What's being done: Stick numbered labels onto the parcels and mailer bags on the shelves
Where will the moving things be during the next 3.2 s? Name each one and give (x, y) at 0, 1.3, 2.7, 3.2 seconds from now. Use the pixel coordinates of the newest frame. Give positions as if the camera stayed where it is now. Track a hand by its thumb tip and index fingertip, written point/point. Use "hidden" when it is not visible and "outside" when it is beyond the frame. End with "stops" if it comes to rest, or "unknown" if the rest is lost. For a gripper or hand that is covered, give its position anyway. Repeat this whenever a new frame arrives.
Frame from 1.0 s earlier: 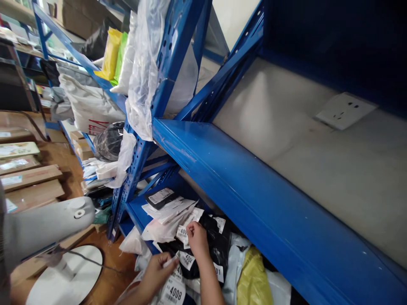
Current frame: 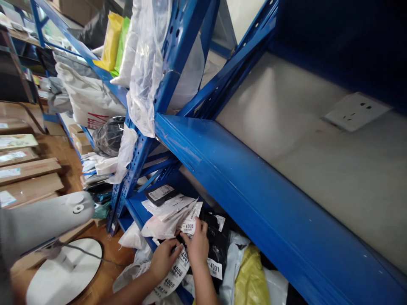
strip of numbered labels: (174, 276) (176, 277) (149, 267) (154, 255)
label 4006: (189, 227) (188, 234) stops
label 4007: (184, 257) (181, 269) (168, 232) hidden
label 4008: (177, 271) (173, 282) (157, 252) (161, 239)
label 4009: (169, 284) hidden (148, 268) (155, 253)
label 4010: hidden hidden (143, 280) (151, 265)
left hand: (181, 243)/(179, 254) (179, 254)/(178, 264) (160, 235)/(148, 250) (160, 231)/(157, 240)
right hand: (187, 230)/(194, 217) (189, 237)/(200, 224) (174, 230)/(169, 228) (168, 231)/(164, 227)

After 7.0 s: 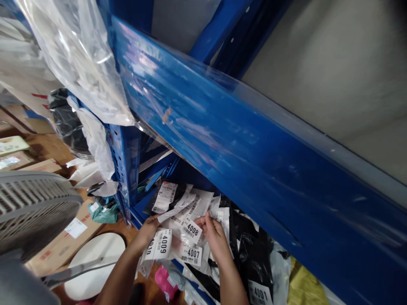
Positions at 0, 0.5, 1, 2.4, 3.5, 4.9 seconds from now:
strip of numbered labels: (157, 246) (157, 247) (157, 248) (160, 281) (149, 282) (149, 248)
label 4008: hidden hidden (190, 226) (185, 233) stops
label 4009: (163, 243) (163, 245) (163, 247) (171, 269) (168, 231) (167, 235)
label 4010: (150, 247) (150, 248) (149, 249) (157, 287) (154, 273) hidden

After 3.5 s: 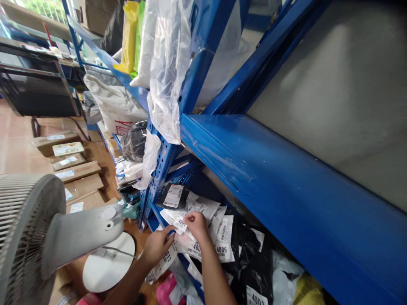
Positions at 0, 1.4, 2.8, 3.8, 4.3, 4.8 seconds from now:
strip of numbered labels: (162, 263) (163, 239) (170, 240) (168, 245) (161, 255) (172, 257)
label 4009: (181, 225) (180, 228) (180, 234) hidden hidden (180, 232)
label 4010: (167, 258) hidden (172, 236) (170, 243) (161, 253) (175, 255)
left hand: (173, 234)/(175, 230) (169, 209)/(169, 199) (171, 217)/(175, 210) (170, 223)/(174, 212) (167, 227)/(163, 237) (170, 245)/(170, 247)
right hand: (185, 218)/(184, 219) (178, 237)/(180, 226) (179, 239)/(181, 235) (183, 239)/(183, 243) (169, 246)/(170, 230) (175, 245)/(175, 245)

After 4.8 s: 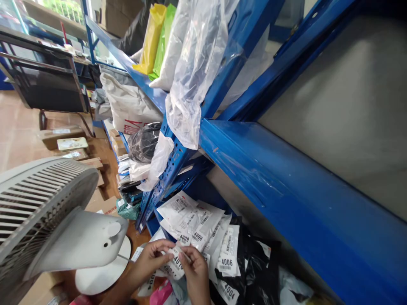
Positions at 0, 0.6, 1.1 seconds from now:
strip of numbered labels: (176, 265) (176, 257) (168, 265)
label 4010: (178, 263) (180, 252) (179, 241)
left hand: (174, 252)/(173, 254) (178, 243)/(175, 253) (169, 244)/(157, 261)
right hand: (179, 252)/(178, 253) (184, 244)/(182, 246) (184, 233)/(183, 237)

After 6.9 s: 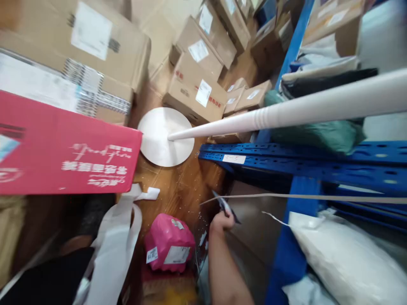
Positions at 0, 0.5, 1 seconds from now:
small black mailer bag: (226, 208) outside hidden
right hand: (225, 203)/(223, 206) outside unknown

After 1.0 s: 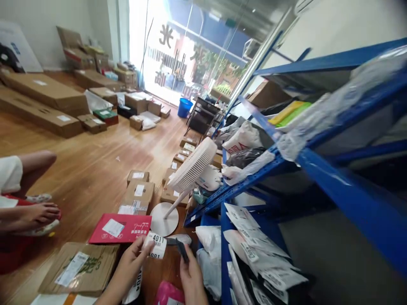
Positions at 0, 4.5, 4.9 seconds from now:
strip of numbered labels: (153, 251) hidden (195, 229)
label 4011: (157, 240) (213, 229) hidden
small black mailer bag: (179, 247) (219, 222) (238, 211)
right hand: (184, 244)/(183, 246) (230, 224)/(242, 217) (248, 213)/(249, 210)

